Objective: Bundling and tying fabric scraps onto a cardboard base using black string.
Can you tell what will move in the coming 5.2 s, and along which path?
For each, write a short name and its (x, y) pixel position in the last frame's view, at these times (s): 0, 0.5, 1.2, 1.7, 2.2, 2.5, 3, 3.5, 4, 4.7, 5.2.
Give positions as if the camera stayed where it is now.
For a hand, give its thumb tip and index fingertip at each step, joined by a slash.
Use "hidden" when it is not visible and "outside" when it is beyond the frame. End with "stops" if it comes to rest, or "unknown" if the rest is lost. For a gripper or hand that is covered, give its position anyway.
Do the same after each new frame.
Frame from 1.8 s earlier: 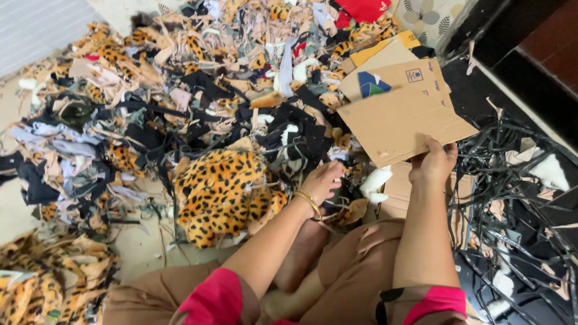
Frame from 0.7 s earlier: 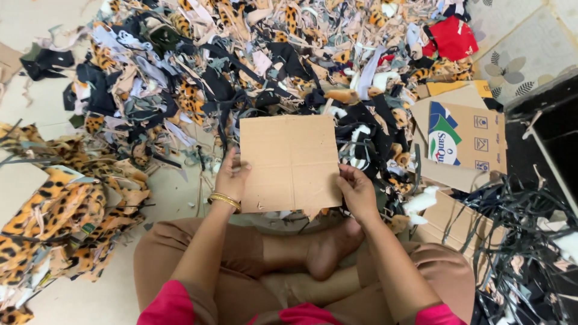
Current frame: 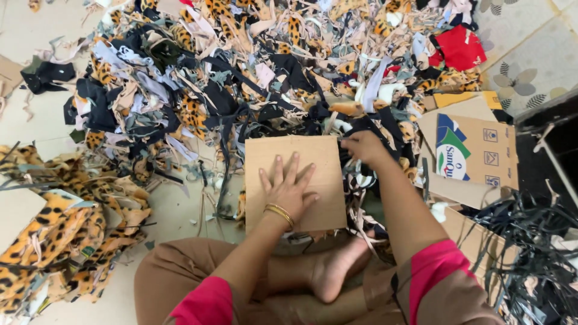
black string: hidden hidden hidden hidden hidden hidden hidden hidden (286, 87) (291, 98) (296, 88)
right hand: (345, 143)/(347, 144) (388, 57)/(383, 62) (314, 134)/(299, 121) (309, 74)/(307, 77) (331, 58)/(334, 37) (304, 139)/(310, 139) (275, 143)/(290, 145) (286, 96)/(291, 75) (284, 134)/(297, 129) (276, 135)/(291, 127) (290, 103)/(299, 117)

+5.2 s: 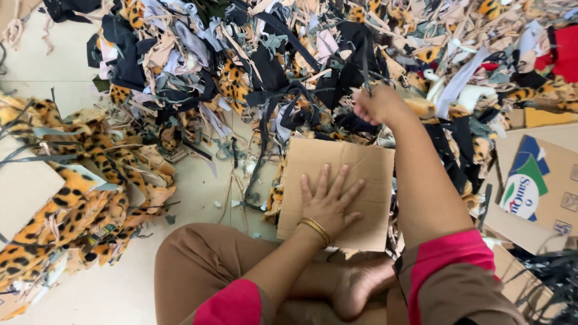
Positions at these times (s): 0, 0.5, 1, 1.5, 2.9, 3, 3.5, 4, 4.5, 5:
plain square cardboard piece: (337, 193) (343, 199) (348, 207) (352, 210) (348, 212) (344, 211) (353, 231) stops
black string: (366, 77) (358, 176) (362, 202) (363, 196) (360, 223) (363, 227) (366, 194) (346, 197) (343, 194) (341, 189)
left hand: (362, 218)/(363, 181) (353, 204)/(359, 175) (353, 199)/(365, 166) (369, 210)/(365, 170) (368, 210)/(362, 170) (363, 208)/(359, 169) (364, 200)/(360, 179) (352, 205)/(343, 210) (350, 186)/(353, 188) (338, 173)/(342, 169)
right hand: (355, 95)/(360, 112) (359, 190)/(358, 187) (420, 213)/(399, 203) (338, 255)/(341, 252) (333, 293)/(325, 278) (348, 274)/(343, 257) (388, 181)/(392, 170) (363, 178)/(363, 160) (356, 193)/(348, 171) (353, 194)/(350, 186)

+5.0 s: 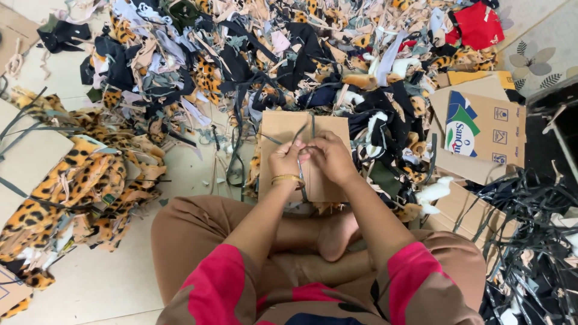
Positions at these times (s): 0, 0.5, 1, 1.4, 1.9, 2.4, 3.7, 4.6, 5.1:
left hand: (300, 141)/(303, 138) (303, 152)/(306, 152) (307, 151)/(307, 152) (303, 151)/(307, 154) (304, 152)/(302, 153) (291, 184)/(294, 182) (308, 155)/(311, 149) (309, 156)/(314, 151) (307, 154)/(309, 150)
right hand: (313, 152)/(309, 145) (311, 156)/(301, 144) (311, 155)/(308, 148) (323, 148)/(325, 143) (320, 145)/(325, 155) (319, 119)/(331, 130) (304, 165)/(300, 137) (320, 144)/(318, 140) (313, 152)/(311, 146)

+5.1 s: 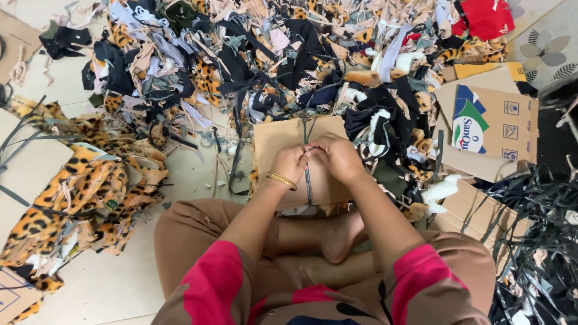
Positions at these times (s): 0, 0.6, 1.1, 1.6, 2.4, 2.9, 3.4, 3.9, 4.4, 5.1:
stack of leopard-print fabric scraps: (254, 177) (254, 177) (254, 177) (254, 177) (254, 177) (254, 177) (254, 177) (254, 177) (260, 182) (294, 168)
black string: (307, 153) (306, 149) (310, 150) (308, 152) (314, 151) (314, 152) (313, 149) (314, 158) (309, 163) (292, 156)
left hand: (308, 153)/(310, 149) (306, 152)/(292, 123) (306, 148)/(306, 145) (306, 155)/(304, 149) (301, 151)/(301, 152) (306, 154)/(300, 153) (305, 151)/(301, 150) (302, 182)/(299, 174) (254, 154)/(255, 156) (254, 157)/(255, 156)
right hand: (315, 151)/(312, 145) (342, 135)/(338, 140) (352, 144)/(349, 128) (317, 153)/(314, 146) (310, 149)/(313, 158) (310, 154)/(305, 154) (314, 143)/(311, 143) (317, 138)/(315, 138) (367, 164)/(354, 168) (372, 169)/(373, 158)

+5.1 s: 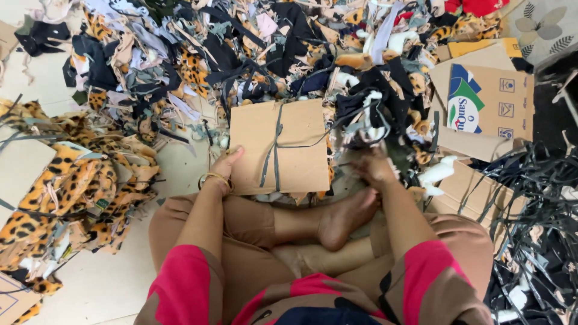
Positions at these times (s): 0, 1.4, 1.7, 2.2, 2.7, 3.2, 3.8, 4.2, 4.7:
plain square cardboard piece: (279, 147) (293, 155) (288, 147) stops
stack of leopard-print fabric scraps: (280, 158) (289, 166) (283, 158) stops
black string: (275, 145) (287, 153) (287, 146) stops
black string: (215, 144) (215, 144) (222, 155) (204, 151) (247, 103) (291, 129) (299, 132) (292, 132) (287, 129)
left hand: (241, 147)/(242, 147) (247, 153)/(253, 162) (235, 158)/(224, 159) (216, 142)/(210, 143) (272, 108)/(272, 108) (317, 140)/(313, 134) (322, 141)/(315, 132) (309, 130)/(314, 134) (293, 122)/(286, 130)
right hand: (362, 155)/(363, 143) (349, 151)/(348, 143) (351, 155)/(349, 143) (354, 158)/(354, 155) (340, 153)/(340, 143) (369, 154)/(362, 142) (402, 109)/(401, 104) (320, 66)/(311, 60) (336, 127)/(335, 123)

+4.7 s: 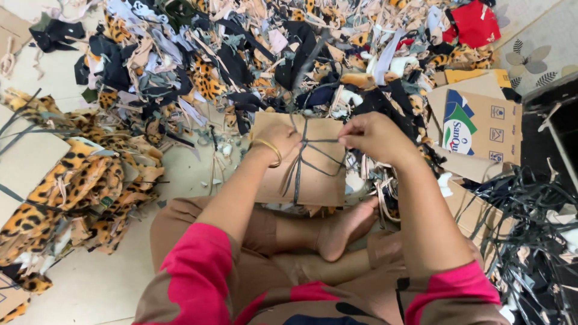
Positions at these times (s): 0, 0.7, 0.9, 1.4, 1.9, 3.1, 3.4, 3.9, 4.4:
black string: (309, 141) (304, 141) (302, 144) (299, 144) (302, 145) (305, 147) (301, 148) stops
left hand: (300, 136)/(293, 143) (299, 146)/(297, 141) (298, 147)/(297, 144) (296, 146)/(294, 144) (298, 153)/(298, 153) (305, 152)/(303, 152) (300, 153)/(297, 138) (298, 151)/(295, 142) (294, 152)/(297, 150)
right hand: (342, 143)/(342, 139) (311, 132)/(315, 149) (307, 128)/(309, 152) (316, 127)/(316, 117) (300, 138)/(306, 142) (308, 144)/(313, 148) (301, 141)/(307, 144) (303, 146)/(302, 150) (304, 149)/(303, 154)

